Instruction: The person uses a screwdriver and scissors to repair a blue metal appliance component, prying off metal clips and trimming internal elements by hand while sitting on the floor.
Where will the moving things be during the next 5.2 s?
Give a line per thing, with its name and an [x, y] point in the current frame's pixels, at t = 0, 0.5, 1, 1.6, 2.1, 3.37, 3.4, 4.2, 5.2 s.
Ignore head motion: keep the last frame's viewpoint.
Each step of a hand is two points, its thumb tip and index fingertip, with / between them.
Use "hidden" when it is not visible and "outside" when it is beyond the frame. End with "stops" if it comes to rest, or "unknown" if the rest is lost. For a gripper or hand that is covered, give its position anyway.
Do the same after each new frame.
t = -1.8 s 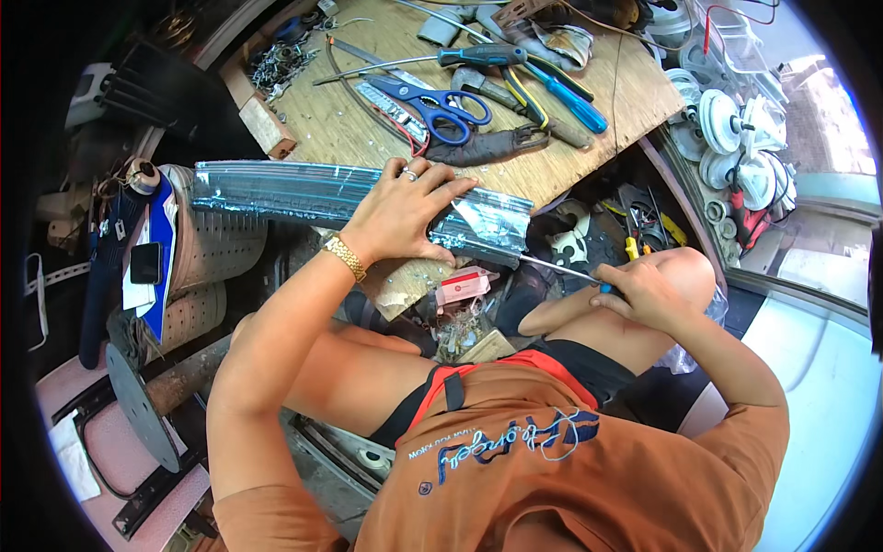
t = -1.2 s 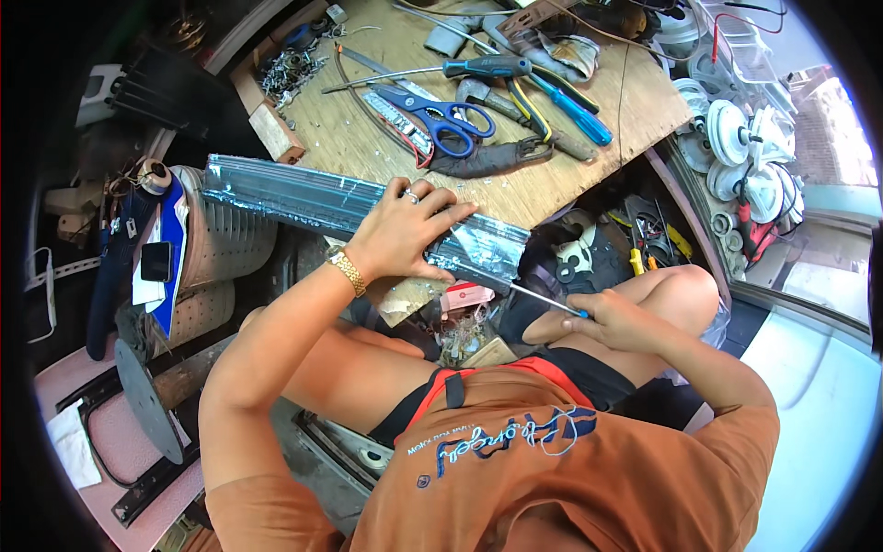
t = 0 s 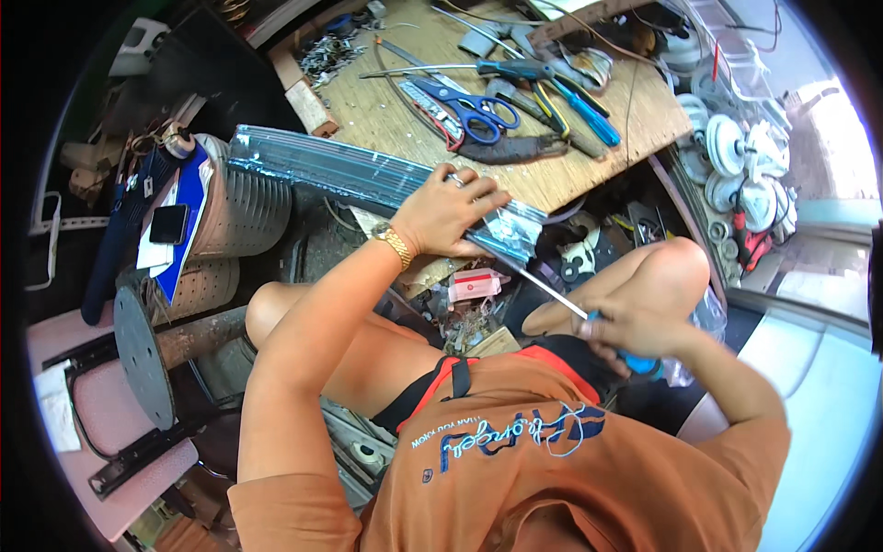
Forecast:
long blue metal appliance component: [386, 185] [385, 187] [379, 189] [381, 180] [378, 184] [383, 192] [386, 193] [370, 143] [348, 197]
screwdriver with light blue and black handle: [568, 305] [620, 289] [577, 272] [582, 230] [471, 161] [484, 165] [484, 165] [484, 165] [534, 221]
left hand: [480, 254]/[507, 195] [453, 251]/[463, 148] [437, 241]/[432, 161] [447, 227]/[435, 147] [460, 244]/[442, 163] [477, 228]/[456, 154] [466, 220]/[442, 149] [358, 202]/[361, 184] [320, 180]/[322, 184]
right hand: [577, 327]/[574, 335] [645, 324]/[645, 311] [615, 311]/[603, 293] [615, 277]/[609, 247] [503, 218]/[525, 208] [521, 243]/[523, 258] [524, 246]/[526, 261] outside [570, 276]/[573, 251]

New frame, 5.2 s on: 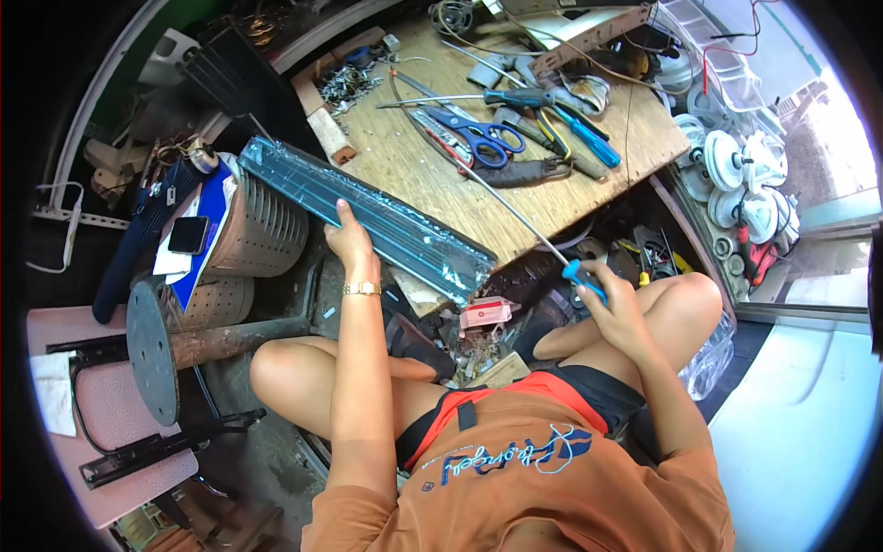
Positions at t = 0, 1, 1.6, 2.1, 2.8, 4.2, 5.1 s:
long blue metal appliance component: [367, 219] [376, 230] [373, 231] [378, 215] [386, 222] stops
screwdriver with light blue and black handle: [544, 240] [495, 209] [492, 202] stops
blue-handled scissors: [472, 132] [472, 132] [472, 132] [472, 132] [472, 132] [576, 153] [559, 310]
left hand: [341, 200]/[342, 206] [397, 218]/[397, 207] [444, 250]/[444, 244] [445, 235]/[432, 217] [476, 276]/[442, 228] [490, 280]/[439, 228] [506, 293]/[442, 232]
right hand: [580, 292]/[582, 268] [539, 248]/[532, 216] [488, 301]/[494, 272] [484, 140]/[475, 124] [493, 104]/[478, 81] [582, 164]/[575, 142] [571, 324]/[569, 305]

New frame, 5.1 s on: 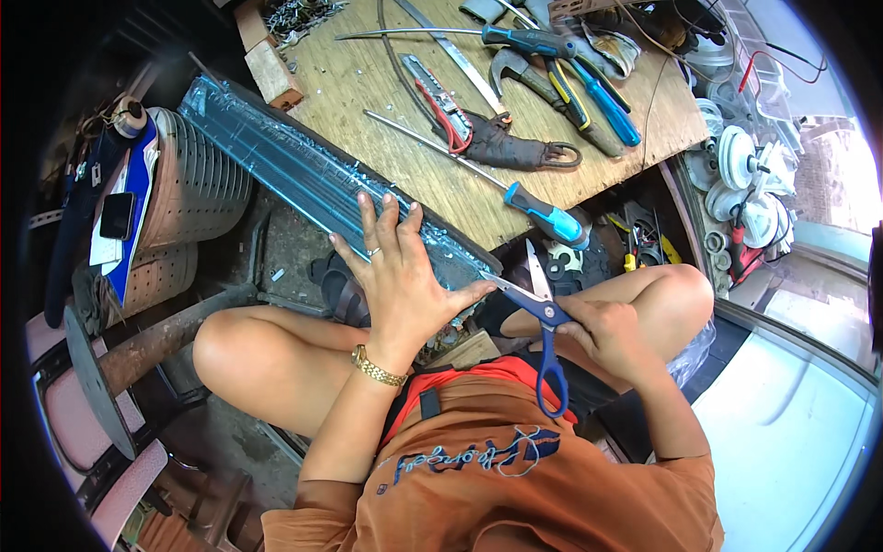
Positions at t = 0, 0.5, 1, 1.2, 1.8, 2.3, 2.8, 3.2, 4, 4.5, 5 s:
blue-handled scissors: [548, 313] [525, 318] [539, 307] [531, 308] [523, 302] [497, 301] [497, 292] [573, 180] [527, 113] stops
long screwdriver with dark teal handle: [459, 32] [459, 32] [459, 32] [459, 32] [459, 32] [459, 32] [459, 32] [459, 32] [458, 8] [631, 285] [632, 273]
left hand: [487, 286]/[413, 207] [489, 288]/[411, 210] [489, 285]/[409, 204] [487, 282]/[409, 210] [480, 276]/[411, 207] [460, 255]/[407, 206] [457, 256]/[413, 212] [458, 258]/[426, 224] [462, 269]/[423, 204] [473, 282]/[406, 192] [471, 291]/[410, 198]
right hand: [559, 328]/[558, 305] [530, 338]/[530, 312] [548, 325]/[547, 302] [539, 326]/[541, 305] [530, 321]/[537, 302] [500, 317]/[504, 311] [502, 304]/[510, 307] [584, 200]/[595, 194] [492, 27]/[499, 2] [669, 316]/[675, 266] [678, 299]/[675, 254]

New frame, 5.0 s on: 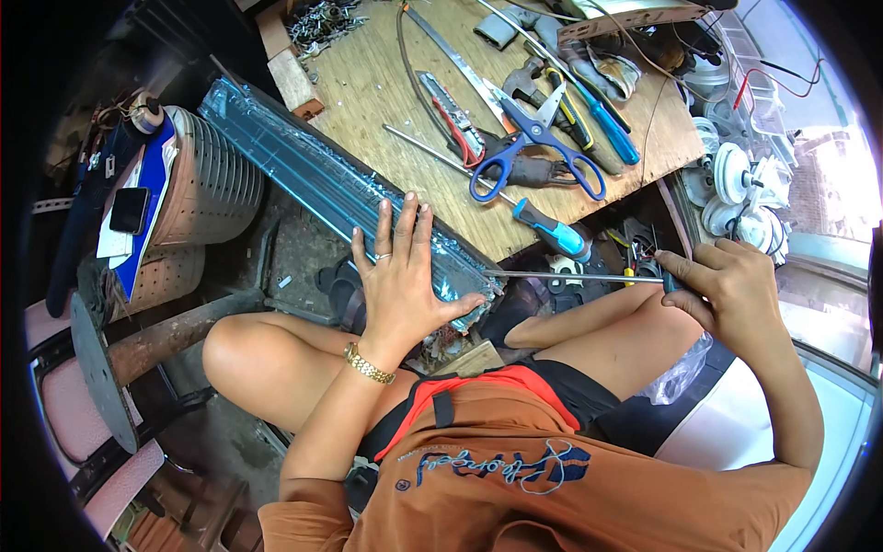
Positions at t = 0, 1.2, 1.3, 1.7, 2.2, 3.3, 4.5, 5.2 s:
long blue metal appliance component: [342, 197] [334, 217] [335, 218] [337, 219] [335, 208] [315, 181] [395, 157] [397, 150]
long screwdriver with dark teal handle: [629, 279] [590, 288] [587, 291] [552, 295] [494, 297] [536, 278] [536, 260] [532, 293]
left hand: [478, 300]/[423, 210] [449, 337]/[404, 233] unknown
right hand: [673, 303]/[669, 262] [627, 310]/[626, 268] [624, 311]/[625, 271] [582, 302]/[580, 283] [516, 304]/[517, 295] [570, 334]/[571, 308] [646, 314]/[567, 264] [566, 327]/[547, 291]

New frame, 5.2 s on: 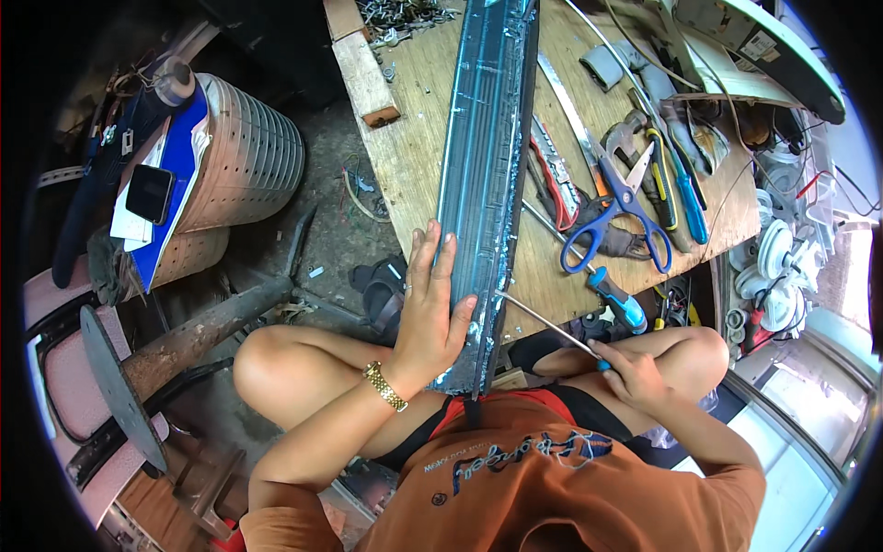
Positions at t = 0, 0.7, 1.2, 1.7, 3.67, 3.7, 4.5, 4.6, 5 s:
long blue metal appliance component: [483, 186] [508, 199] [507, 195] [453, 199] [445, 193] [445, 191] [432, 220] stops
long screwdriver with dark teal handle: [577, 342] [548, 317] [583, 347] [636, 335] [589, 272] [593, 270] [574, 343] [575, 338] [548, 315]
left hand: [473, 296]/[450, 234] [469, 296]/[457, 232] [461, 286]/[449, 231] [468, 246]/[404, 167] [446, 210]/[428, 166] [449, 209]/[431, 165] [428, 240]/[388, 193] stops
right hand: [601, 378]/[592, 343] [560, 345]/[573, 325] [598, 390]/[610, 374] [655, 394]/[676, 364] [650, 319]/[633, 286] [647, 315]/[633, 282] [613, 393]/[629, 370] [613, 388]/[631, 362] [578, 357]/[598, 335]

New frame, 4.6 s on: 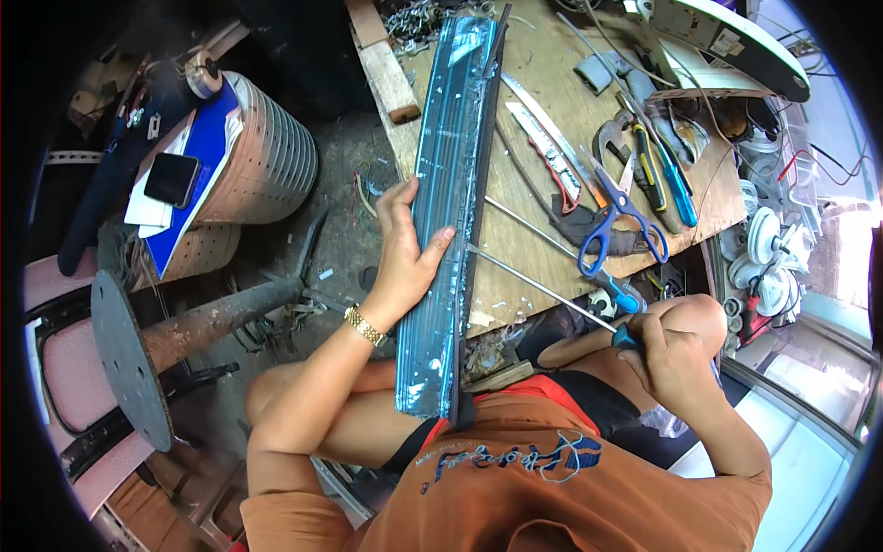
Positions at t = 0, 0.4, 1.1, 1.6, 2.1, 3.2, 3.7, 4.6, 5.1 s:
long blue metal appliance component: [447, 211] [445, 206] [444, 205] [444, 207] [417, 189] [490, 280] [506, 281] [485, 260] [477, 266]
long screwdriver with dark teal handle: [582, 312] [554, 304] [548, 301] [549, 285] [571, 251] [663, 317] [663, 325] [637, 317] [626, 322]
left hand: [451, 233]/[410, 185] [447, 232]/[410, 181] [441, 229]/[406, 185] [445, 208]/[406, 186] [405, 168]/[390, 155] [539, 285]/[508, 272] [566, 367]/[567, 314] [507, 304]/[508, 228] [511, 307]/[507, 230]
right hand: [622, 356]/[636, 330] [584, 342]/[602, 319] [573, 336]/[585, 315] [572, 334]/[574, 320] [603, 289]/[619, 265] [703, 363]/[709, 329] [711, 367]/[707, 329] [701, 368]/[681, 324] [681, 374]/[662, 331]

